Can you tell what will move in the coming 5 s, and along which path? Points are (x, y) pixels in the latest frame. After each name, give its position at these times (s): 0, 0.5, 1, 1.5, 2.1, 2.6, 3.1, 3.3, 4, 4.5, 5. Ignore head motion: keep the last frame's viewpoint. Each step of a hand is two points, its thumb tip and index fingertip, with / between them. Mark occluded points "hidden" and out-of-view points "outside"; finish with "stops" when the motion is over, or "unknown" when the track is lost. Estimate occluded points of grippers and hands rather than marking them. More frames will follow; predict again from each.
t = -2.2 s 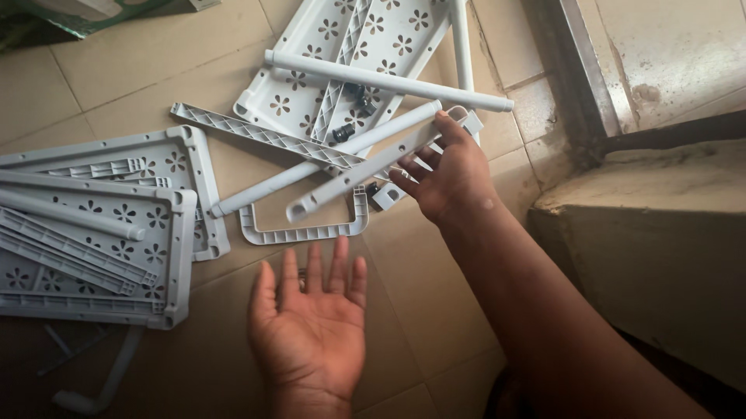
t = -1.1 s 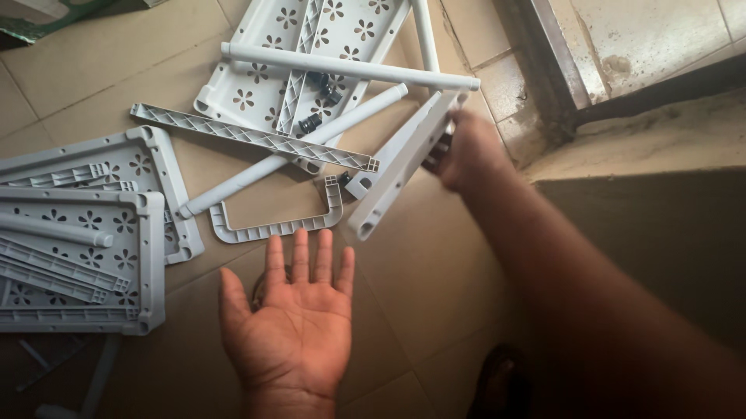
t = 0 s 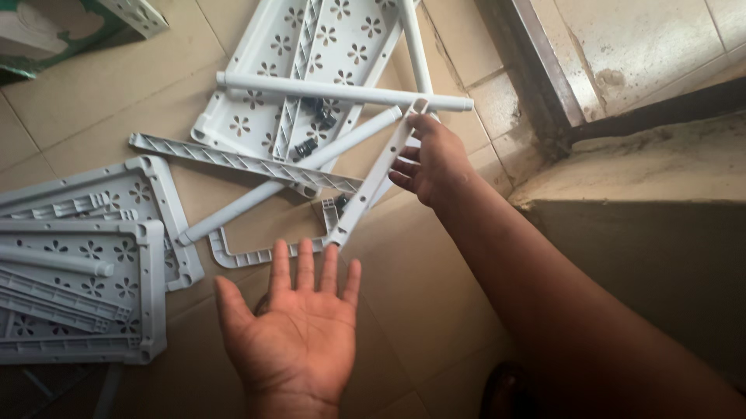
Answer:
flat grey plastic bar with holes: (377, 175) (386, 171) (393, 178) (381, 173) (372, 200) (332, 236) (299, 272) (294, 280) (198, 238) (270, 145) (360, 61)
left hand: (215, 282)/(285, 240) (219, 284)/(291, 237) (224, 280)/(298, 236) (234, 282)/(299, 242) (243, 286)/(296, 256) (267, 284)/(282, 266) (288, 273)/(306, 252) (282, 278)/(293, 259) (186, 282)/(217, 256) (184, 289)/(211, 255) (201, 277)/(233, 239)
right hand: (413, 117)/(405, 128) (424, 119)/(418, 127) (422, 127)/(414, 132) (427, 126)/(418, 132) (379, 142)/(370, 147) (290, 171)/(283, 202) (261, 167)/(251, 203) (248, 183)/(250, 197) (268, 280)/(260, 244) (309, 203)/(314, 194) (382, 122)/(407, 100)

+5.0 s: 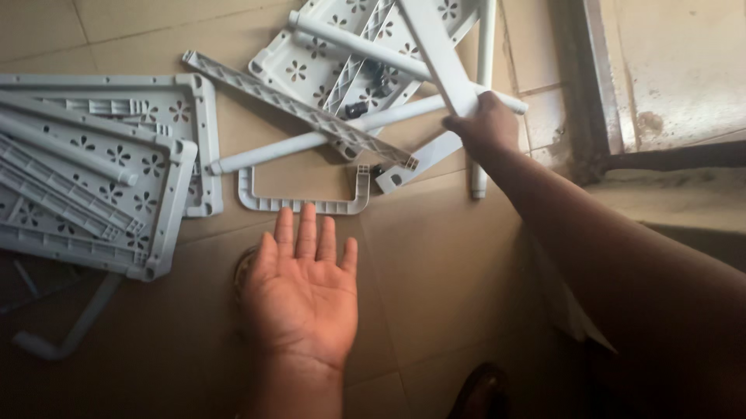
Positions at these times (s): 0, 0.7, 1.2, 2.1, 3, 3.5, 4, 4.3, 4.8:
flat grey plastic bar with holes: (441, 56) (282, 128) (197, 195) (162, 232) (200, 198) (308, 93) (476, 95) (472, 101) (491, 82)
grey tray with flower cutouts: (371, 41) (371, 41) (371, 41) (374, 81) (352, 120) stops
left hand: (263, 238)/(290, 206) (315, 192)/(327, 184) (257, 209)/(273, 194) (232, 233)/(259, 220) (243, 196)/(281, 183) (381, 182)/(367, 163) (286, 209)/(332, 179) (301, 222)/(339, 210) (313, 228)/(354, 202)
right hand: (446, 122)/(475, 106) (329, 193)/(331, 181) (315, 176)/(314, 167) (295, 213)/(299, 181) (356, 135)/(364, 125) (391, 208)/(387, 165) (489, 161)/(496, 140) (486, 158)/(495, 136) (492, 131)/(512, 114)

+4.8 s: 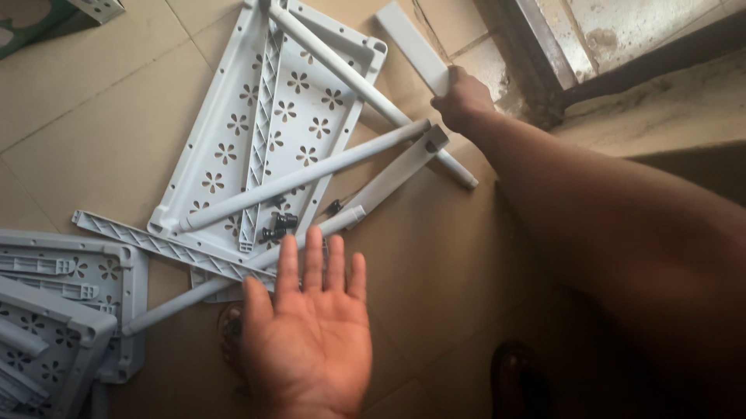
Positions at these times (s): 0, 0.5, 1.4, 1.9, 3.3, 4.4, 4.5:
flat grey plastic bar with holes: (417, 52) (415, 48) (442, 58) stops
grey plastic post: (373, 97) (373, 97) (345, 99) (338, 149) (289, 223) (400, 109) (403, 117)
left hand: (243, 280)/(291, 233) (234, 286)/(284, 233) (193, 296)/(245, 238) (196, 310)/(243, 250) (323, 256)/(321, 238) (287, 195)/(305, 200) (273, 201)/(291, 207)
right hand: (434, 103)/(451, 79) (437, 103)/(453, 57) (335, 93)/(342, 50) (328, 173)/(325, 127) (270, 188)/(274, 183) (400, 123)/(404, 103) (401, 126)/(409, 99)

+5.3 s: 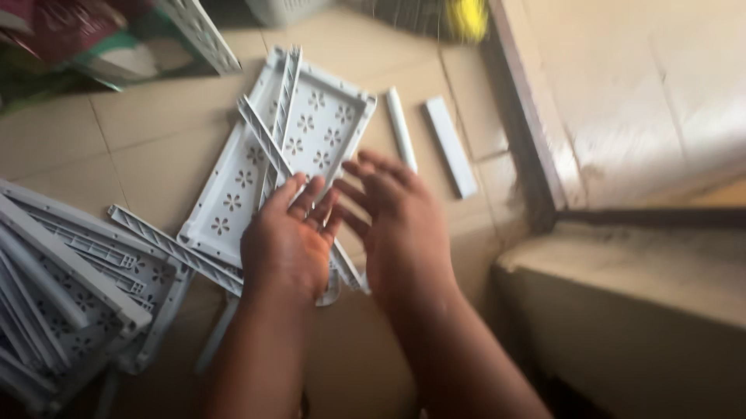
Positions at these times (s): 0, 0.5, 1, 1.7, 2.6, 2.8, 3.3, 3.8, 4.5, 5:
grey plastic post with lattice back: (294, 186) (294, 186) (294, 186) (294, 186) (294, 158) (309, 169) (384, 190) (407, 193) (404, 176) (407, 178)
left hand: (289, 180)/(306, 173) (320, 206)/(331, 200) (296, 219)/(299, 219) (300, 203)/(290, 203) (309, 182)/(298, 185) (310, 200)/(300, 199) (380, 208)/(379, 199) (406, 207)/(383, 213) (406, 200)/(397, 196) (343, 195)/(337, 184)
right hand: (373, 164)/(365, 148) (488, 226)/(410, 226) (452, 275)/(381, 252) (430, 261)/(368, 251) (430, 284)/(383, 272) (438, 280)/(393, 266) (477, 281)/(433, 267) (488, 279)/(445, 264) (485, 284)/(446, 270) (467, 279)/(424, 260)

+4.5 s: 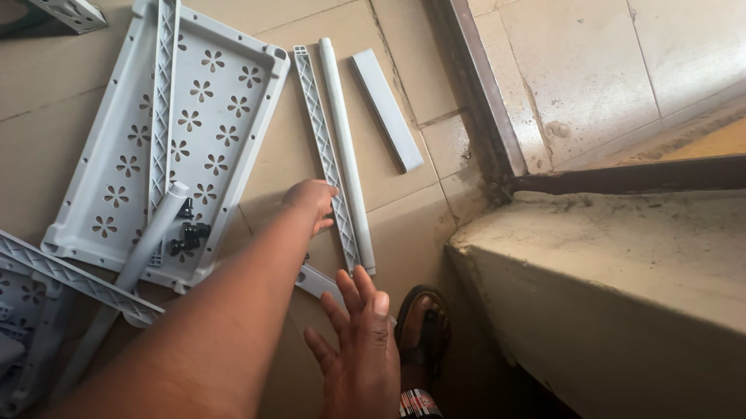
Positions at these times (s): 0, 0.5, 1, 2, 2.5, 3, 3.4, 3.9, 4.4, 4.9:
grey plastic post: (122, 285) (122, 285) (105, 283) (134, 219) (139, 214) (94, 168) (144, 236) (144, 268) (148, 259) (198, 223)
grey plastic post with lattice back: (161, 122) (161, 122) (161, 122) (167, 96) (166, 90) (153, 25) (146, 118) (204, 241) (220, 231) (272, 208)
left hand: (337, 188)/(332, 184) (257, 188)/(250, 175) (178, 215)/(158, 210) (167, 154)/(132, 131) (161, 191)/(146, 178) (158, 122)/(131, 112) (173, 153)/(181, 157) (228, 282)/(250, 281) (215, 261)/(239, 264) (287, 241)/(287, 234)
right hand: (386, 296)/(360, 274) (359, 292)/(325, 266) (286, 311)/(263, 289) (266, 306)/(263, 299) (271, 311)/(267, 307) (287, 311)/(281, 309) (319, 311)/(315, 317) (272, 327)/(282, 321) (255, 347)/(268, 327) (285, 327)/(320, 302)

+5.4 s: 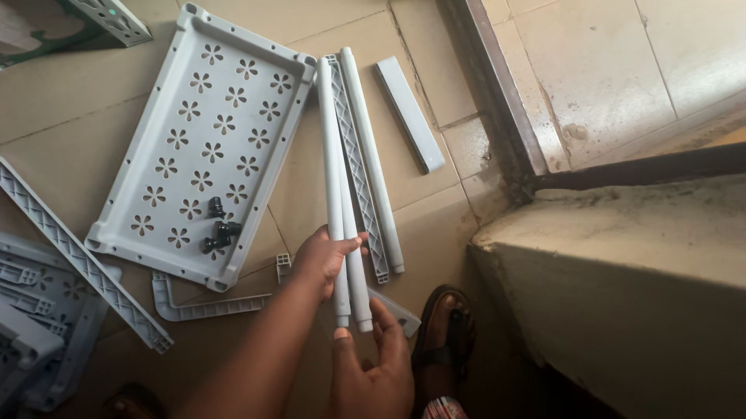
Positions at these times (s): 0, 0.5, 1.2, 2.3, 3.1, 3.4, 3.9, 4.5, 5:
grey plastic post: (333, 192) (325, 167) (349, 172) (347, 127) stops
grey plastic post with lattice back: (349, 215) (333, 175) (324, 163) (327, 152) (335, 126) stops
left hand: (358, 241)/(355, 230) (345, 213)/(339, 205) (347, 210)/(326, 207) (401, 219)/(360, 183) (435, 265)/(432, 245) (434, 258)/(442, 235) (425, 251)/(436, 243) (311, 227)/(305, 239) (244, 240)/(220, 225)
right hand: (340, 329)/(377, 302) (361, 325)/(390, 301) (357, 330)/(382, 308) (398, 327)/(414, 321) (464, 213)/(476, 177) (440, 223)/(454, 184) (425, 228)/(435, 194) (362, 265)/(373, 229) (246, 303)/(262, 267)

